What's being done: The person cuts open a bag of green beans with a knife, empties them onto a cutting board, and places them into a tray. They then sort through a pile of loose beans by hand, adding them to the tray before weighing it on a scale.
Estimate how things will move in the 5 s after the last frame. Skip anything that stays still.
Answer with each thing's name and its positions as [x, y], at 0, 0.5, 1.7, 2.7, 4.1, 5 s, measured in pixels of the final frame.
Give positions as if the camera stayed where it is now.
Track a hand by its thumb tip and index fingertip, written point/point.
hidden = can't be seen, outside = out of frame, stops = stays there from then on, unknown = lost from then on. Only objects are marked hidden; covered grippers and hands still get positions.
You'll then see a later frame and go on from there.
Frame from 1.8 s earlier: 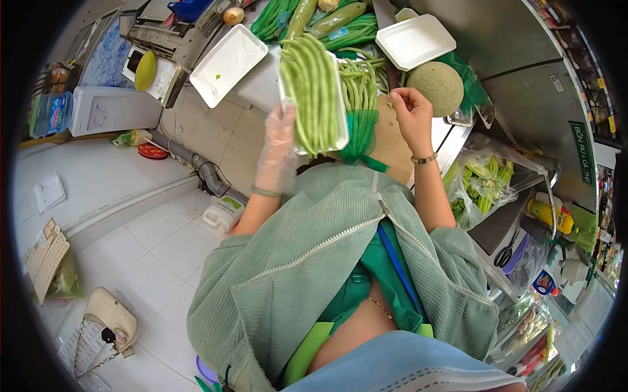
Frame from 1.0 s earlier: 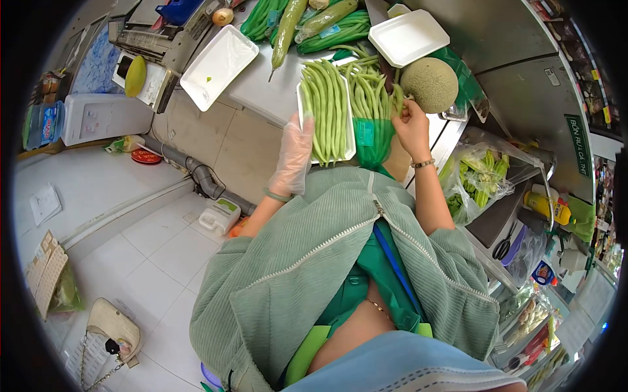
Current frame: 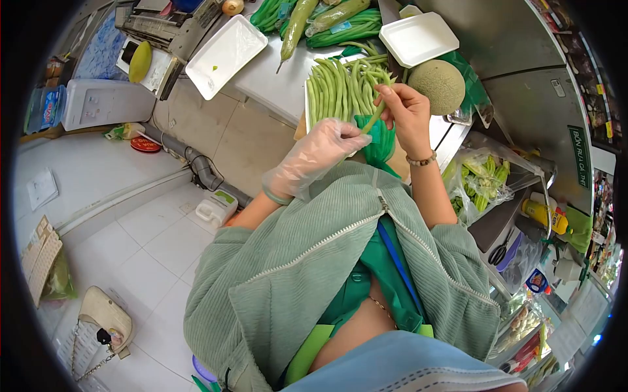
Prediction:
single green bean: [376, 115] [342, 116] hidden hidden hidden hidden
single green bean: hidden hidden hidden hidden [332, 95] [348, 97]
left hand: [368, 142]/[359, 149] [336, 125]/[333, 129] [320, 145]/[307, 144] [318, 136]/[305, 138] [339, 90]/[341, 92] [345, 117]/[345, 120]
right hand: [383, 88]/[376, 95] [366, 95]/[364, 87] [357, 121]/[358, 115] [364, 79]/[371, 79] [341, 120]/[344, 132] [361, 107]/[359, 101]

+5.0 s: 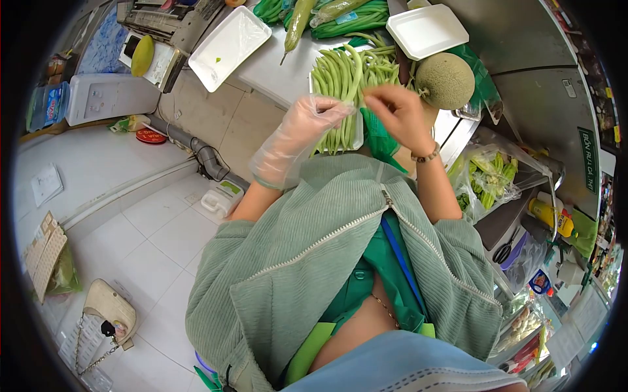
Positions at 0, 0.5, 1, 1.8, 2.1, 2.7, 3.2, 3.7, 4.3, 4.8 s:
single green bean: [353, 89] [348, 110] [349, 106] [349, 115] [344, 121] [346, 122] [357, 108] [309, 102] [345, 94] hidden
left hand: [349, 110]/[350, 113] [336, 123]/[334, 124] [332, 118]/[335, 122] [332, 123]/[328, 118] [327, 128]/[322, 117] [338, 128]/[329, 117] [361, 119]/[353, 124] [312, 106]/[310, 110] [352, 108]/[337, 105] [361, 106]/[348, 102]
right hand: [366, 100]/[364, 94] [371, 103]/[373, 97] [375, 106]/[375, 104] [378, 116]/[381, 112] [382, 125]/[382, 119] [366, 126]/[365, 121] [374, 97]/[375, 98] [398, 102]/[401, 102] [386, 104]/[390, 98] [383, 107]/[387, 101]

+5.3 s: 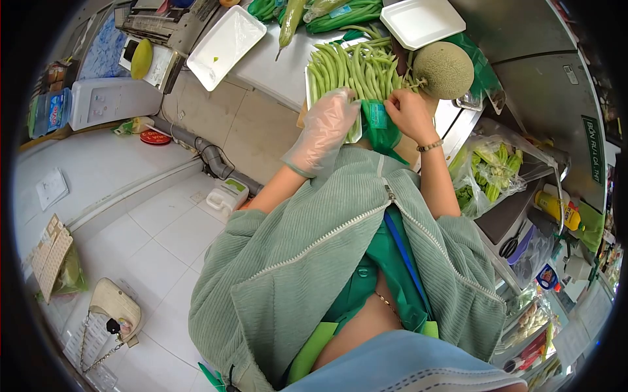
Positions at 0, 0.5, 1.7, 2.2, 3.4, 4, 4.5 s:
long curved green bean: hidden hidden [414, 80] [407, 88] [363, 105] [307, 96] [316, 93]
left hand: [358, 105]/[351, 95] [358, 105]/[353, 93] [385, 112]/[375, 116] [367, 128]/[363, 131] [361, 124]/[360, 129] [314, 107]/[308, 107] [321, 110]/[311, 105]
right hand: [387, 103]/[394, 106] [394, 101]/[400, 103] [426, 70]/[416, 56] [426, 64]/[415, 59] [363, 88]/[364, 89] [361, 94]/[361, 85] [359, 100]/[358, 93]

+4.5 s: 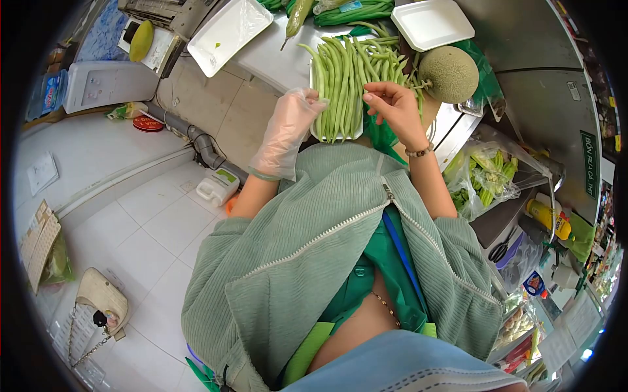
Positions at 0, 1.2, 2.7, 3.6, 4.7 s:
long curved green bean: [321, 86] [324, 83] [366, 54] [355, 67] [334, 73]
left hand: [325, 103]/[314, 97] [331, 98]/[322, 85] [342, 38]/[345, 26] [329, 32]/[336, 34] [327, 52]/[322, 44]
right hand: [365, 97]/[364, 90] [366, 100]/[365, 93] [378, 88]/[383, 80] [374, 105]/[375, 108] [356, 125]/[358, 119]

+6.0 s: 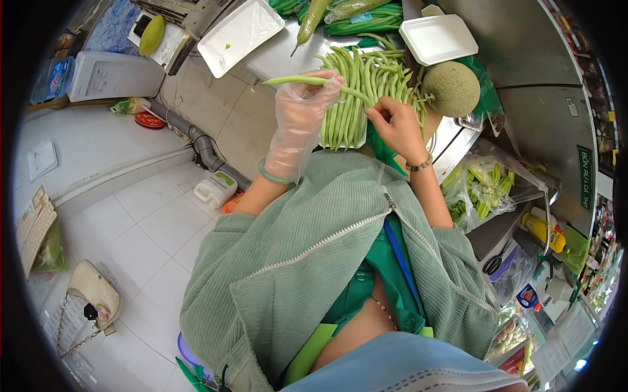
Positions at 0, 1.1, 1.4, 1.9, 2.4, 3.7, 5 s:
white foam tray of green beans: [343, 102] [343, 102] [343, 102] [343, 102] [341, 100] [323, 99] [323, 99]
long curved green bean: [326, 83] [322, 85] [344, 103] [340, 103] [371, 89] [346, 89] hidden
left hand: [335, 83]/[330, 72] [317, 78]/[311, 80] [339, 100]/[334, 102] [347, 101]/[339, 98] [320, 97]/[319, 106] [303, 103]/[302, 111] [305, 102]/[305, 111]
right hand: [368, 112]/[379, 118] [373, 103]/[375, 100] [406, 84]/[403, 86] [382, 113]/[382, 98] [370, 104]/[375, 98] [347, 108]/[355, 101] [345, 91]/[352, 89]

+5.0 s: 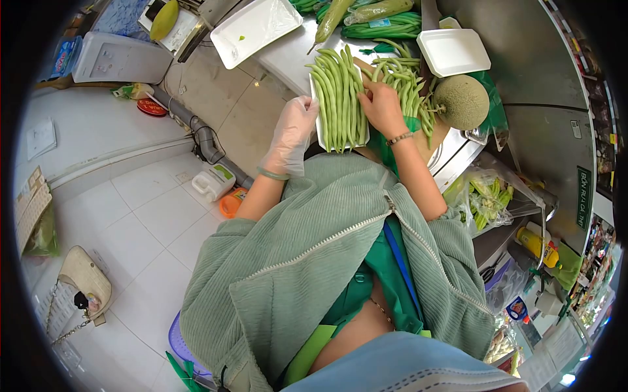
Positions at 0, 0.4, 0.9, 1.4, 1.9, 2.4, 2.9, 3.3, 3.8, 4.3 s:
white foam tray of green beans: [339, 101] [339, 102] [339, 102] [337, 102] [276, 97] [131, 77] [128, 10] outside hidden hidden
left hand: [318, 102]/[317, 110] [318, 102]/[318, 111] [316, 105]/[318, 113] [316, 105]/[313, 115] [255, 96]/[261, 108] [127, 83]/[135, 85] [120, 21]/[125, 23] outside outside outside
right hand: [359, 95]/[366, 93] [361, 99]/[365, 94] [362, 102]/[369, 97] [364, 106]/[366, 108] [308, 103]/[314, 94] [145, 69]/[149, 61] [131, 7]/outside [153, 1]/outside [130, 21]/[136, 15] [129, 17]/[134, 13]

